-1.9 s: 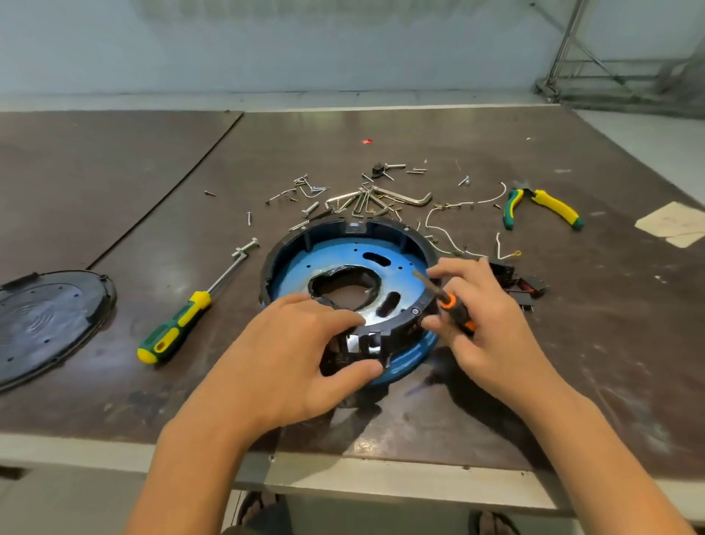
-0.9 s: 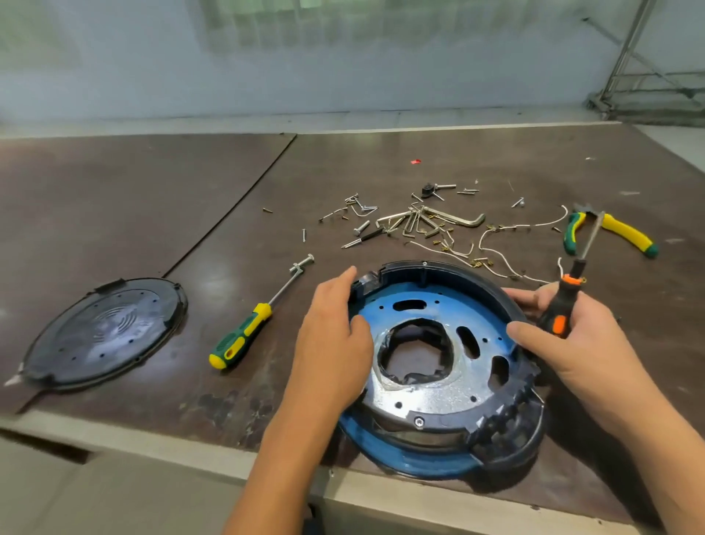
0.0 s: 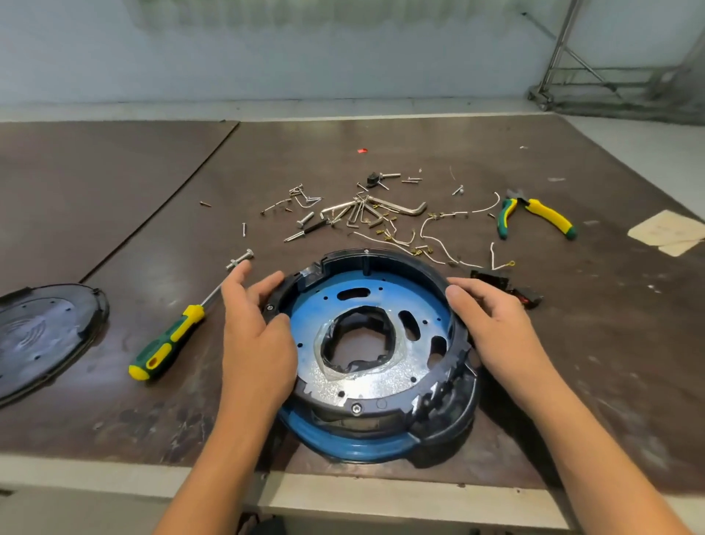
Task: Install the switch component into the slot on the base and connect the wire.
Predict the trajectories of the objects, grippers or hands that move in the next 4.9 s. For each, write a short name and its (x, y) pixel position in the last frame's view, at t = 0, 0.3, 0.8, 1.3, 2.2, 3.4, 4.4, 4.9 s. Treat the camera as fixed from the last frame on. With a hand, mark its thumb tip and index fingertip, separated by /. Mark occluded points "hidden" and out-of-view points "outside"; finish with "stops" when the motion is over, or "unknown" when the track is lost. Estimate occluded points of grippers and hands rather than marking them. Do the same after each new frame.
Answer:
round blue and black base with metal disc: (370, 351) (369, 350) (371, 350) (373, 349) (364, 333) (361, 327) (374, 312) (376, 312)
black and orange screwdriver: (467, 294) (472, 305) (481, 323) stops
black socket with white wires: (490, 280) (490, 280) (490, 280) (495, 288) (403, 309) (474, 265) (385, 317) (381, 333)
left hand: (281, 322)/(253, 257) (278, 324)/(270, 256) (266, 326)/(302, 270) (279, 325)/(322, 295) (345, 321)/(314, 364) (447, 374)/(390, 385) (392, 356)/(365, 306) (360, 337)/(367, 326)
right hand: (450, 286)/(438, 277) (457, 290)/(441, 280) (489, 309)/(495, 262) (498, 290)/(499, 283) (417, 309)/(416, 305) (491, 264)/(480, 244) (403, 322)/(404, 306) (395, 333)/(393, 318)

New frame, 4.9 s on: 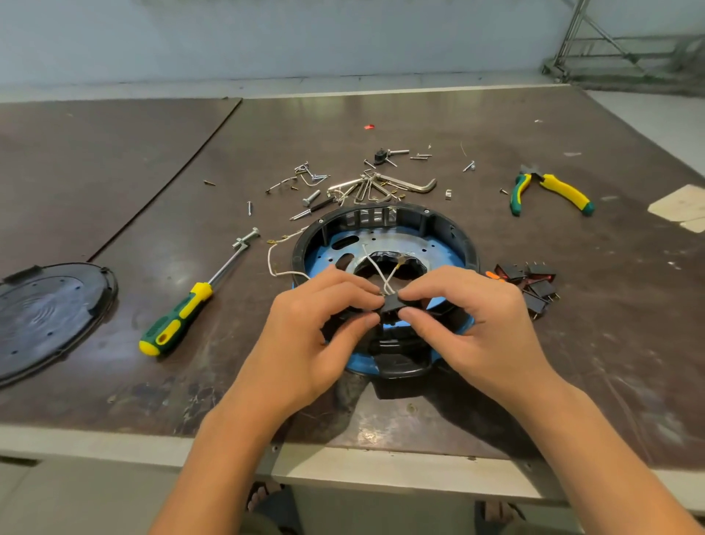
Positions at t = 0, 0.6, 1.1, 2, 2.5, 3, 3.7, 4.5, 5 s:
round blue and black base with metal disc: (386, 287) (386, 288) (386, 288) (386, 289) (386, 289) (386, 289) (385, 291) (381, 303) (386, 303)
black socket with white wires: (392, 306) (393, 307) (395, 308) (395, 311) (394, 312) (400, 320) (389, 320) (389, 336) (389, 336)
left hand: (370, 311)/(377, 301) (383, 324)/(376, 316) (380, 319)/(376, 321) (381, 320)/(374, 321) (394, 334)/(374, 322) (388, 334)/(391, 319) (369, 332)/(384, 322) (287, 272)/(292, 213) (314, 275)/(324, 235)
right hand: (405, 308)/(404, 292) (430, 300)/(401, 291) (425, 303)/(405, 288) (421, 319)/(405, 296) (417, 328)/(407, 302) (413, 331)/(413, 316) (421, 334)/(422, 309) (424, 320)/(436, 335) (429, 307)/(434, 322)

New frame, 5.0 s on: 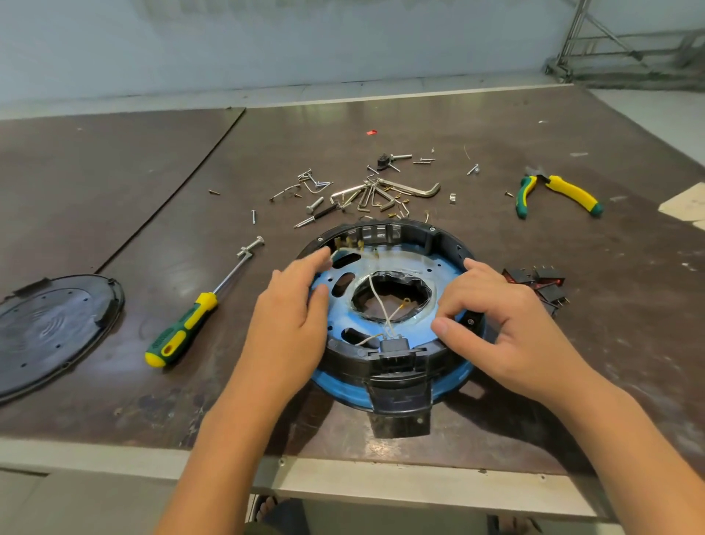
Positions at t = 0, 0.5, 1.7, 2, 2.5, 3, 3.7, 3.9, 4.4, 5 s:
round blue and black base with metal disc: (391, 311) (389, 311) (386, 311) (387, 313) (386, 311) (387, 311) (386, 310) (386, 310) (373, 306) (361, 298)
left hand: (318, 284)/(327, 243) (330, 283)/(343, 276) (347, 298)/(364, 288) (342, 298)/(356, 287) (341, 295)/(355, 292) (341, 293)/(355, 290) (347, 296)/(356, 279) (380, 306)/(378, 283) (337, 343)/(373, 316) (381, 339)/(411, 305)
right hand: (434, 315)/(440, 330) (433, 308)/(426, 319) (359, 251)/(350, 248) (389, 249)/(382, 254) (430, 251)/(430, 258) (428, 251)/(386, 239) (464, 252)/(440, 237) (470, 255)/(444, 237) (451, 281)/(435, 267) (439, 331)/(429, 255)

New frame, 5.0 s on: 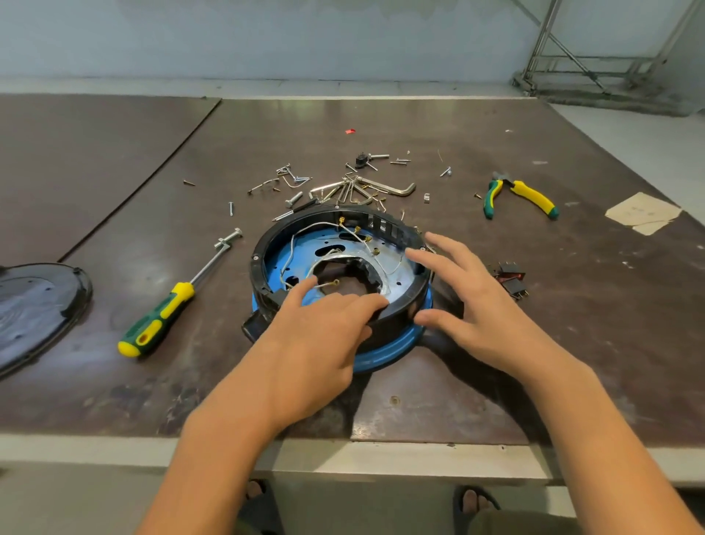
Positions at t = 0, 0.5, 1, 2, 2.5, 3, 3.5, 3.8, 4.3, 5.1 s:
round blue and black base with metal disc: (342, 287) (320, 291) (325, 292) (320, 289) stops
black and red rocker switch: (504, 302) (504, 302) (504, 302) (504, 302) (492, 297) (497, 300) (457, 288) (425, 290) (409, 308) (395, 319)
left hand: (361, 326)/(388, 295) (334, 306)/(356, 281) (395, 335)/(381, 307) (356, 317)/(371, 303) (390, 318)/(380, 279) (388, 318)/(378, 290) (393, 327)/(382, 288) (393, 326)/(382, 285) (403, 324)/(389, 280) (405, 334)/(388, 276)
right hand: (413, 319)/(405, 248) (403, 304)/(388, 279) (383, 324)/(386, 298) (401, 289)/(396, 260) (495, 302)/(474, 280) (485, 313)/(478, 287) (461, 301)/(455, 266) (433, 297)/(420, 265) (413, 322)/(403, 300) (394, 322)/(388, 331)

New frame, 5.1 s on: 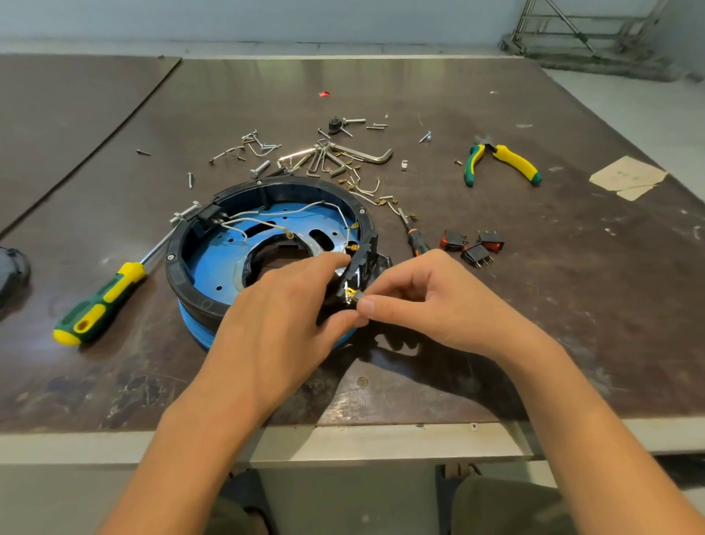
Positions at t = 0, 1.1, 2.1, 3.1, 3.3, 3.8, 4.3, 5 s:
round blue and black base with metal disc: (273, 265) (273, 265) (272, 266) (282, 268) (283, 275) (280, 283) stops
black and red rocker switch: (477, 255) (477, 255) (477, 255) (450, 240) (445, 238) (405, 285) (392, 305) (384, 303)
left hand: (369, 311)/(353, 249) (373, 305)/(353, 273) (360, 286)/(345, 270) (364, 290)/(346, 301) (375, 299)/(350, 311) (383, 309)/(374, 256) (397, 303)/(369, 273) (396, 306)/(363, 274)
right hand: (358, 299)/(353, 308) (371, 302)/(362, 307) (354, 288)/(372, 300) (467, 249)/(459, 222) (450, 233)/(436, 219) (402, 272)/(402, 271) (381, 282)/(390, 303) (384, 305)/(385, 317)

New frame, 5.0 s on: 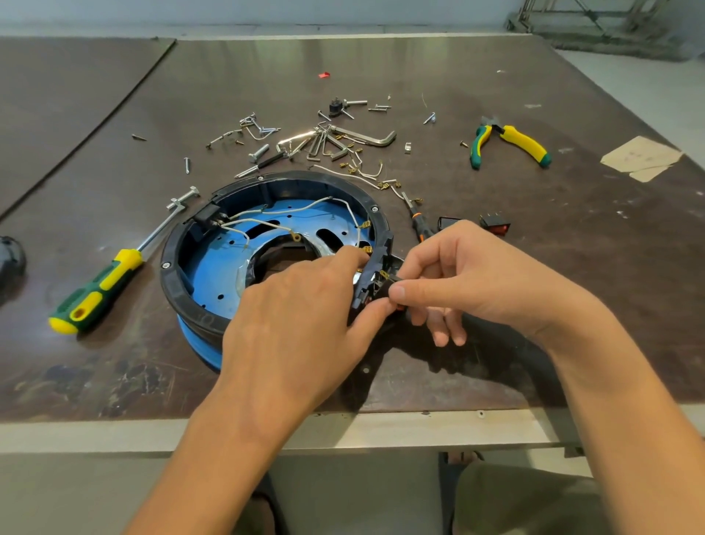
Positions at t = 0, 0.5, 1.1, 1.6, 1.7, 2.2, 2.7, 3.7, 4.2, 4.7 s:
black and red rocker switch: (449, 223) (449, 223) (449, 223) (449, 223) (449, 223) (449, 223) (449, 223) (439, 257) (435, 226) (401, 252)
left hand: (401, 291)/(366, 258) (406, 304)/(369, 261) (403, 305)/(372, 259) (398, 306)/(365, 255) (398, 302)/(366, 254) (395, 304)/(371, 249) (396, 284)/(366, 253) (385, 275)/(364, 259) stops
right hand: (389, 290)/(389, 303) (382, 291)/(397, 299) (371, 289)/(388, 296) (382, 274)/(390, 280) (383, 277)/(395, 282) (379, 287)/(402, 280) (441, 214)/(449, 226) (461, 267)/(431, 233) (427, 242)/(413, 225) (402, 270)/(408, 251)

